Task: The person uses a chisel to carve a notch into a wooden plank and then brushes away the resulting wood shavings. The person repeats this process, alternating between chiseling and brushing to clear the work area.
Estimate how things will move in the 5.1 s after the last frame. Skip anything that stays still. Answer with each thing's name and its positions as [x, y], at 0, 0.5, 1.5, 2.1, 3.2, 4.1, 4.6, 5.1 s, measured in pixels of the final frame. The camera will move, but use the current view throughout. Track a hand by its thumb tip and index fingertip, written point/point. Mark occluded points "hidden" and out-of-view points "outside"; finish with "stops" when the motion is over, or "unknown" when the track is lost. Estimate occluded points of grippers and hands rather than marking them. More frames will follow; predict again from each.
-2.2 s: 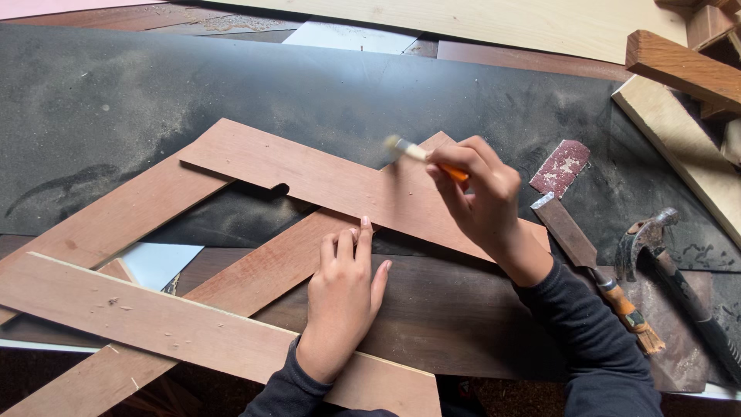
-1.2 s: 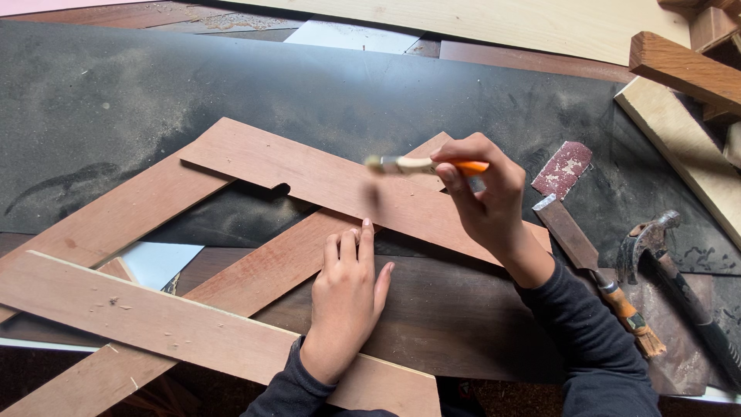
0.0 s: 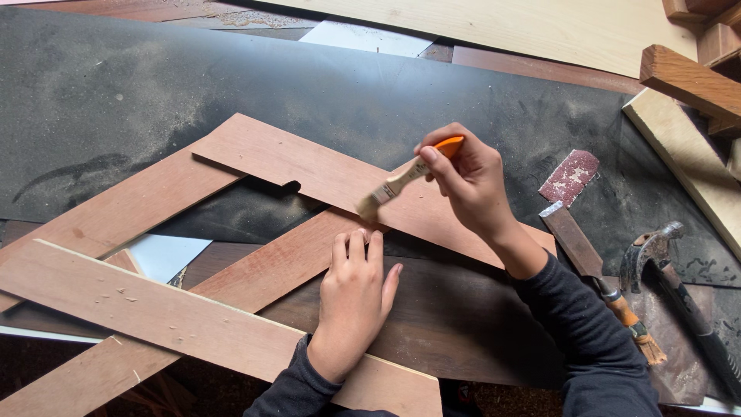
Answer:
small paintbrush with orange-tipped handle: [412, 174] [416, 151] [410, 178] [411, 183] [406, 176] [409, 181] [456, 163] [461, 204]
left hand: [397, 269]/[372, 236] [396, 270]/[370, 235] [367, 266]/[355, 211] [365, 289]/[356, 215] [339, 277]/[357, 231] [341, 277]/[360, 230] [368, 280]/[372, 225] [369, 278]/[374, 219]
right hand: [426, 150]/[420, 149] [440, 154]/[437, 145] [433, 157]/[426, 154] [430, 159]/[425, 159] [427, 164]/[425, 157] [425, 156]/[422, 157] [477, 149]/[475, 150] [477, 180]/[472, 182]

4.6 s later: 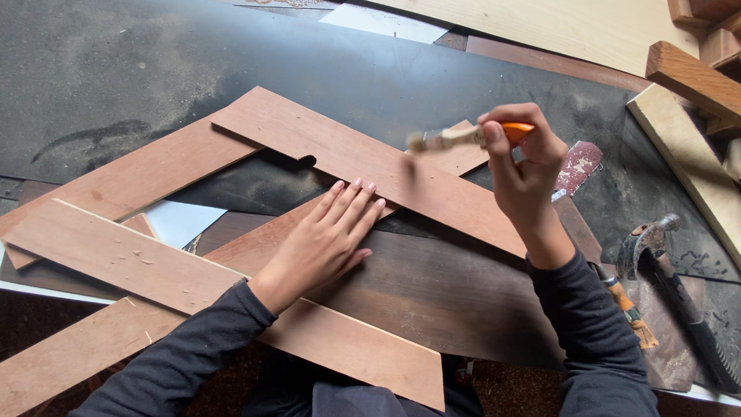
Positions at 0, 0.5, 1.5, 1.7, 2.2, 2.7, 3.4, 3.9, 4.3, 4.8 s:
small paintbrush with orange-tipped handle: [468, 136] [469, 177] [499, 137] [483, 178] [505, 149] [487, 174] [461, 166] [433, 159] [427, 144] [434, 131]
left hand: [374, 251]/[380, 197] [374, 251]/[383, 192] [378, 253]/[399, 192] [379, 253]/[399, 193] [377, 256]/[400, 194] [378, 256]/[400, 191] [380, 255]/[401, 191] [391, 257]/[400, 190] [408, 266]/[398, 193] [410, 276]/[397, 198]
right hand: [489, 121]/[487, 124] [487, 153]/[481, 156] [508, 138]/[512, 135] [501, 154]/[496, 157] [516, 143]/[520, 143] [510, 151]/[501, 154] [478, 139]/[475, 142] [452, 140]/[447, 139] [449, 132]/[445, 127] [456, 124]/[452, 119]

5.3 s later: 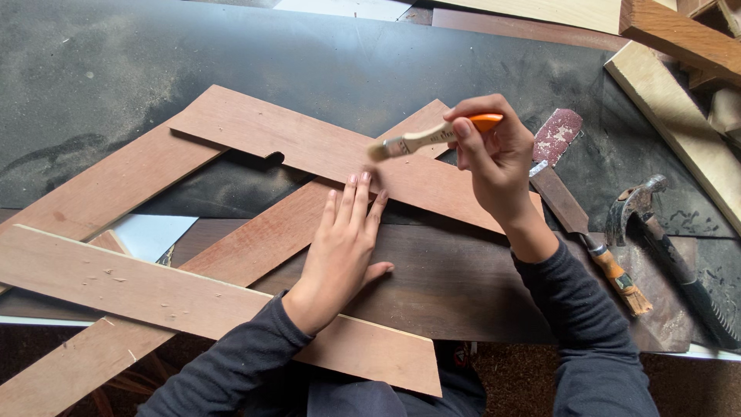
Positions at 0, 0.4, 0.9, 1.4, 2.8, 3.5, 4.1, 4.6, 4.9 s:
small paintbrush with orange-tipped handle: [433, 137] [472, 135] [459, 163] [438, 175] [498, 165] [610, 198] [599, 206] stops
left hand: [391, 270]/[380, 188] [400, 276]/[382, 187] [400, 274]/[381, 191] [378, 267]/[361, 187] [394, 264]/[383, 197] [451, 289]/[469, 227] [475, 307]/[495, 250] stops
right hand: [460, 126]/[452, 121] [502, 123]/[495, 119] [489, 153]/[482, 147] [463, 164]/[460, 155] [536, 161]/[530, 151] [660, 204]/[650, 200] [615, 243]/[630, 227] [574, 248]/[599, 237] [570, 252]/[611, 243]

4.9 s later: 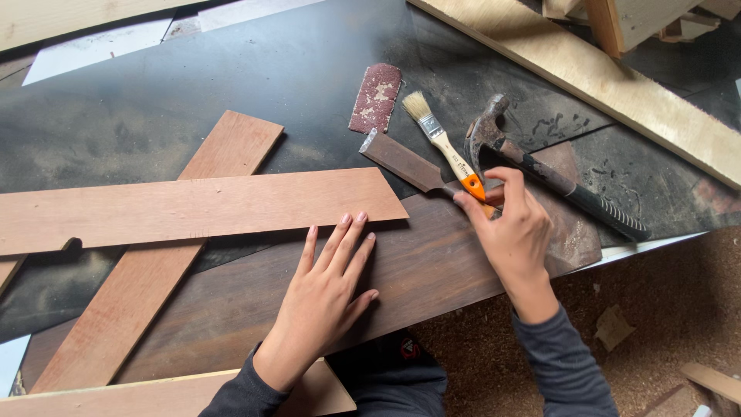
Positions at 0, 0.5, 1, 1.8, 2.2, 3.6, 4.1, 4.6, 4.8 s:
wide chisel with wooden handle: [447, 191] [454, 195] [413, 254] [320, 257] [351, 236] [336, 232] [337, 228] [345, 229] [339, 225]
left hand: [378, 295]/[371, 235] [376, 294]/[370, 236] [366, 266]/[383, 234] [272, 243]/[315, 251] [298, 264]/[323, 265] [221, 242]/[213, 217] stops
right hand: [457, 199]/[491, 175] [479, 222]/[503, 192] [454, 261]/[461, 236] [486, 308]/[414, 231] [394, 222]/[377, 226] [369, 230]/[358, 226] [373, 229]/[361, 225] stops

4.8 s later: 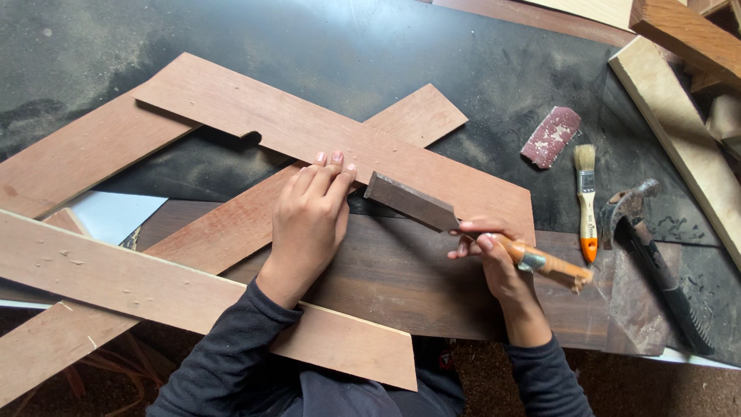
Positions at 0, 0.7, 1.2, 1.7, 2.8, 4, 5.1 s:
wide chisel with wooden handle: [467, 231] [470, 235] [459, 233] [461, 234] [459, 231] [489, 246] [470, 237]
left hand: [340, 193]/[348, 164] [337, 193]/[347, 165] [335, 192]/[346, 163] [335, 195]/[346, 166] [321, 187]/[333, 162] [350, 189]/[337, 170] [337, 178]/[333, 167]
right hand: [483, 243]/[468, 233] [486, 244]/[470, 233] [472, 248]/[459, 233] [471, 245]/[459, 232] [474, 240]/[459, 232] [505, 253]/[491, 246] [481, 246]/[469, 237]

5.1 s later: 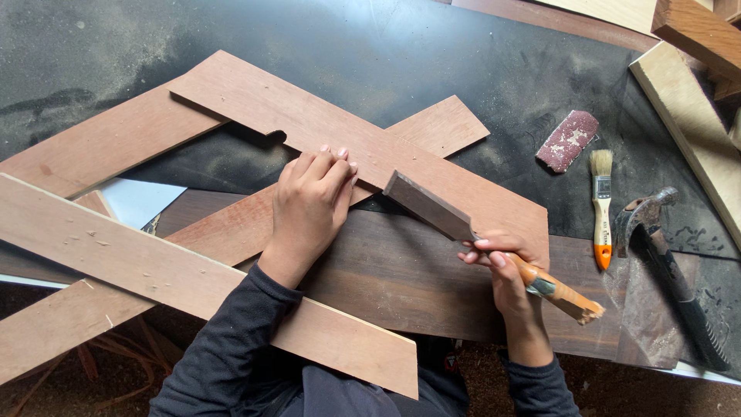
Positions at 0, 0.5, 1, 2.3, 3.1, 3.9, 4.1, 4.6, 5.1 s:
wide chisel with wooden handle: [482, 242] [470, 243] [478, 244] [505, 248] [497, 256] [490, 248] [489, 250] [496, 257] [486, 259]
right hand: [493, 252]/[481, 243] [481, 257]/[469, 246] [488, 251]/[476, 239] [522, 261]/[508, 251] [506, 263]/[495, 253] [504, 263]/[494, 252] [502, 261]/[491, 251] [505, 262]/[493, 251] [497, 273]/[489, 262]

